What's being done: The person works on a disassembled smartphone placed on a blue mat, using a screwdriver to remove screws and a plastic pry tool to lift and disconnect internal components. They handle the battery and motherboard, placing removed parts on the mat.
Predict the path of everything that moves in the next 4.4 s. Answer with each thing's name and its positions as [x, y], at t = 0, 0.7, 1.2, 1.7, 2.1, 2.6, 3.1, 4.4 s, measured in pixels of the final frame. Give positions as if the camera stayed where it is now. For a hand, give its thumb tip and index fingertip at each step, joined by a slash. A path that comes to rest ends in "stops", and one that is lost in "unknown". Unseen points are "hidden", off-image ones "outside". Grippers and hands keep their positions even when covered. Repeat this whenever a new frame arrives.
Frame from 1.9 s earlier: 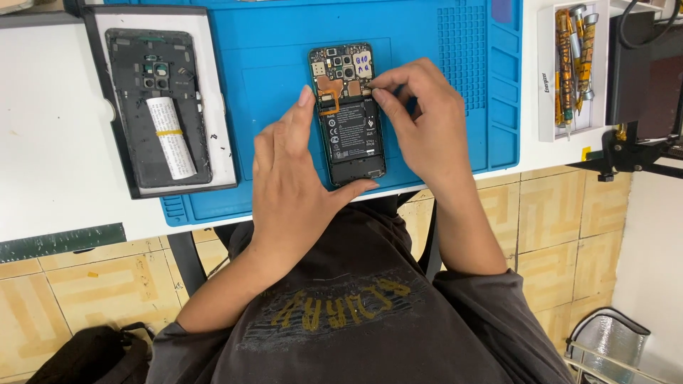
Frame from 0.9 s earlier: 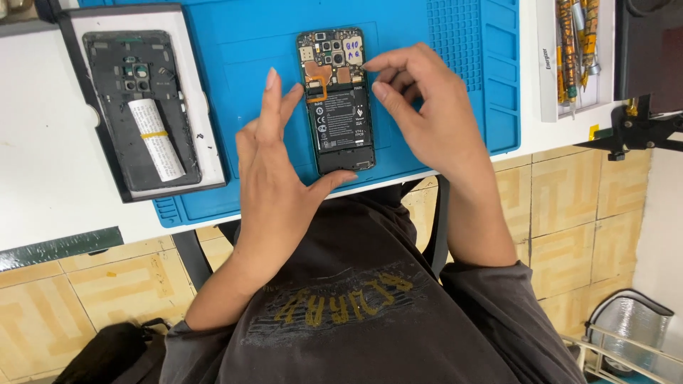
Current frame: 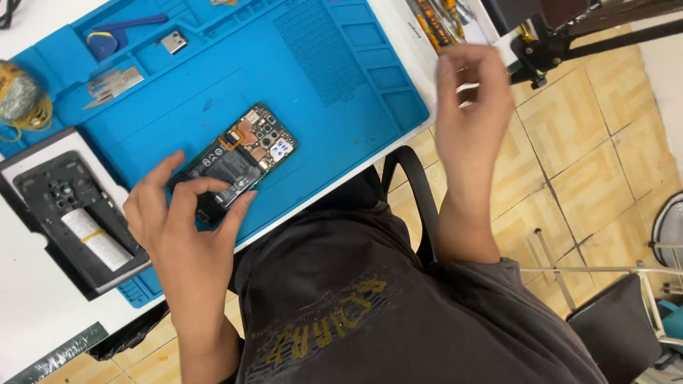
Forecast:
opened smartphone with exposed motherboard: [235, 163] [251, 161] [255, 164] [255, 163] [261, 160] [259, 160] [260, 160] [230, 176]
black phone battery: [222, 174] [234, 173] [239, 173] [239, 177] [242, 174] [240, 175] [242, 176] [221, 181]
gray screwdriver with orange taped grip: hidden hidden hidden [460, 27] outside [449, 29] [443, 31] [443, 31]
left hand: [245, 192]/[222, 187] [255, 186]/[243, 177] [244, 194]/[229, 166] [269, 189]/[231, 152] [269, 184]/[240, 154] [269, 183]/[244, 158] [271, 183]/[247, 159] [253, 201]/[231, 174]
right hand: [445, 61]/[442, 58] [509, 8]/outside [447, 54]/[451, 45] [474, 29]/[472, 19] outside [456, 48]/[481, 8] outside outside

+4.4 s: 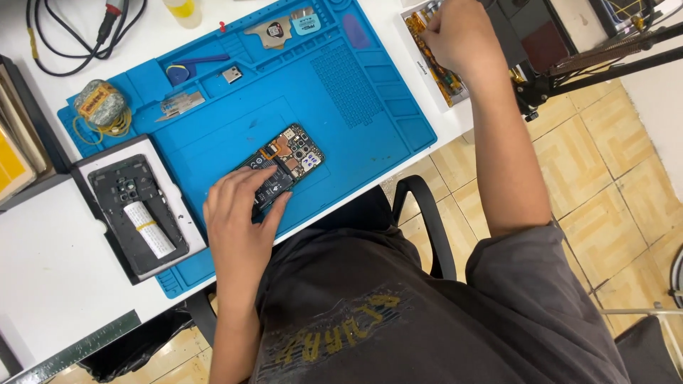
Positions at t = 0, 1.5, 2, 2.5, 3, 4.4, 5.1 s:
opened smartphone with exposed motherboard: [272, 172] [267, 166] [265, 167] [267, 164] [262, 163] [244, 174] [244, 179]
flat metal pry tool with orange taped handle: hidden [481, 23] [477, 18] hidden hidden [271, 186] [262, 186]
left hand: [288, 195]/[273, 170] [286, 179]/[278, 169] [290, 187]/[282, 177] [272, 185]/[263, 166] [244, 186]/[242, 173] [241, 213]/[230, 205] [240, 215]/[228, 209]
right hand: [422, 36]/[421, 36] [442, 14]/[441, 18] [482, 18]/[476, 20] unknown

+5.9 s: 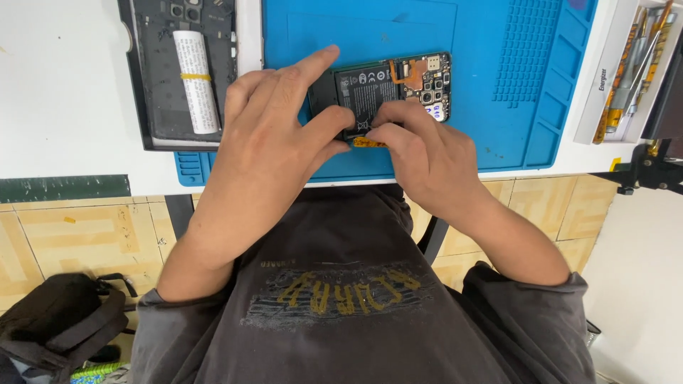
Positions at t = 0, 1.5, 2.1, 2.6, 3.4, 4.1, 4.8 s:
opened smartphone with exposed motherboard: [379, 97] [377, 100] [379, 98] [382, 96] [391, 83] [387, 81] [391, 94]
flat metal pry tool with orange taped handle: [369, 141] [390, 178] [372, 187] [381, 190] [487, 157] [451, 138] [423, 180]
left hand: [343, 134]/[340, 122] [340, 133]/[340, 126] [340, 129]/[338, 124] [349, 131]/[343, 124] [380, 115]/[363, 113] [365, 103]/[377, 115] [362, 115]/[378, 113]
right hand: [395, 125]/[378, 129] [373, 145]/[375, 128] [376, 139]/[374, 133] [375, 141]/[378, 134] [448, 163]/[445, 143] [412, 142]/[406, 127] [392, 161]/[400, 144]

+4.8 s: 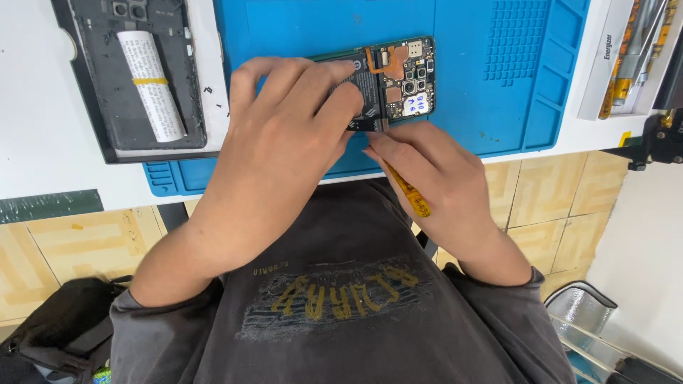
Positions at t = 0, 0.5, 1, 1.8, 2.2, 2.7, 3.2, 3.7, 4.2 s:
opened smartphone with exposed motherboard: [357, 87] [360, 89] [368, 90] [378, 97] [365, 99] [353, 91] [345, 94] [346, 100] [347, 99]
black phone battery: [357, 90] [357, 90] [361, 89] [363, 100] [335, 94] [348, 88] [352, 88] [348, 93] [345, 89]
flat metal pry tool with orange taped handle: [401, 179] [393, 191] [386, 199] [390, 198] [442, 195] [392, 163] [369, 152] [360, 158] [353, 163]
left hand: [330, 112]/[343, 110] [330, 104]/[354, 92] [336, 101]/[378, 88] [354, 111]/[394, 114] [331, 150]/[379, 98] [297, 120]/[328, 117] [281, 121]/[303, 133] [311, 139]/[294, 139] [296, 137]/[291, 144]
right hand: [368, 160]/[373, 142] [372, 164]/[371, 148] [372, 176]/[374, 152] [381, 191]/[379, 158] [415, 193]/[403, 168] [374, 162]/[351, 148] [335, 153]/[333, 152] [326, 148]/[330, 158] [324, 158]/[331, 163]

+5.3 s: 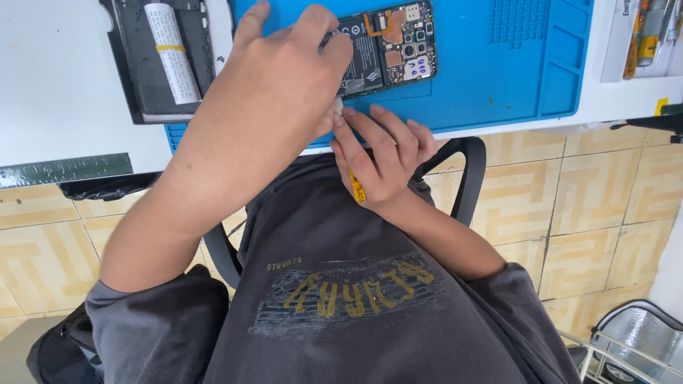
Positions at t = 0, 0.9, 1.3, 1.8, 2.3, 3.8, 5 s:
opened smartphone with exposed motherboard: [363, 53] [370, 56] [366, 54] [358, 50] [358, 50] [361, 37] [374, 1]
black phone battery: [355, 59] [355, 53] [345, 47] outside [144, 6] [196, 45] [196, 45]
flat metal pry tool with orange taped handle: [350, 162] [354, 142] [353, 141] [452, 206] hidden outside outside
left hand: [322, 73]/[327, 57] [350, 57]/[366, 46] [341, 61]/[364, 38] outside [118, 28]/outside [381, 110]/outside [312, 27]/outside
right hand: [335, 139]/[337, 118] [345, 145]/[347, 110] [342, 148]/[344, 110] [448, 186]/[408, 162] outside [410, 87]/[406, 43] outside

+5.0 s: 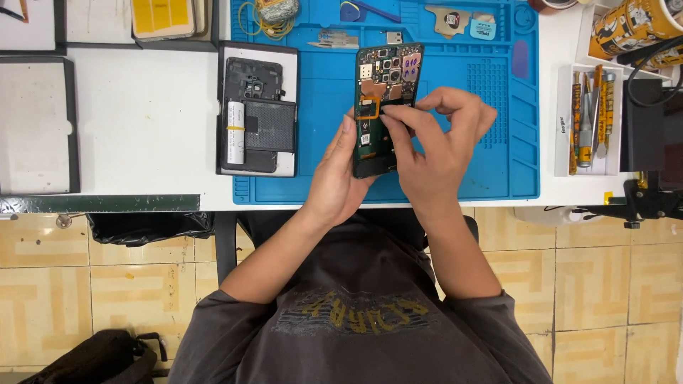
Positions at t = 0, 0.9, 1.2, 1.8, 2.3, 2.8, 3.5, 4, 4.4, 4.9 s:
opened smartphone with exposed motherboard: [384, 110] [392, 121] [389, 116] [374, 115] [377, 117] [380, 118] [372, 115] [374, 115] [374, 119] [373, 126]
left hand: [346, 121]/[370, 96] [361, 129]/[381, 104] [358, 121]/[379, 97] [342, 116]/[367, 95] [341, 114]/[359, 92] [343, 115]/[372, 96] [337, 111]/[376, 102] [338, 113]/[386, 103] [342, 114]/[373, 95] [342, 122]/[389, 109]
right hand: [390, 106]/[390, 110] [392, 94]/[388, 104] [384, 106]/[391, 111] [369, 134]/[381, 146] [364, 136]/[375, 117] [373, 121]/[372, 124] [361, 132]/[364, 139] [368, 152]/[363, 154] [362, 158]/[360, 151] [408, 174]/[405, 183]

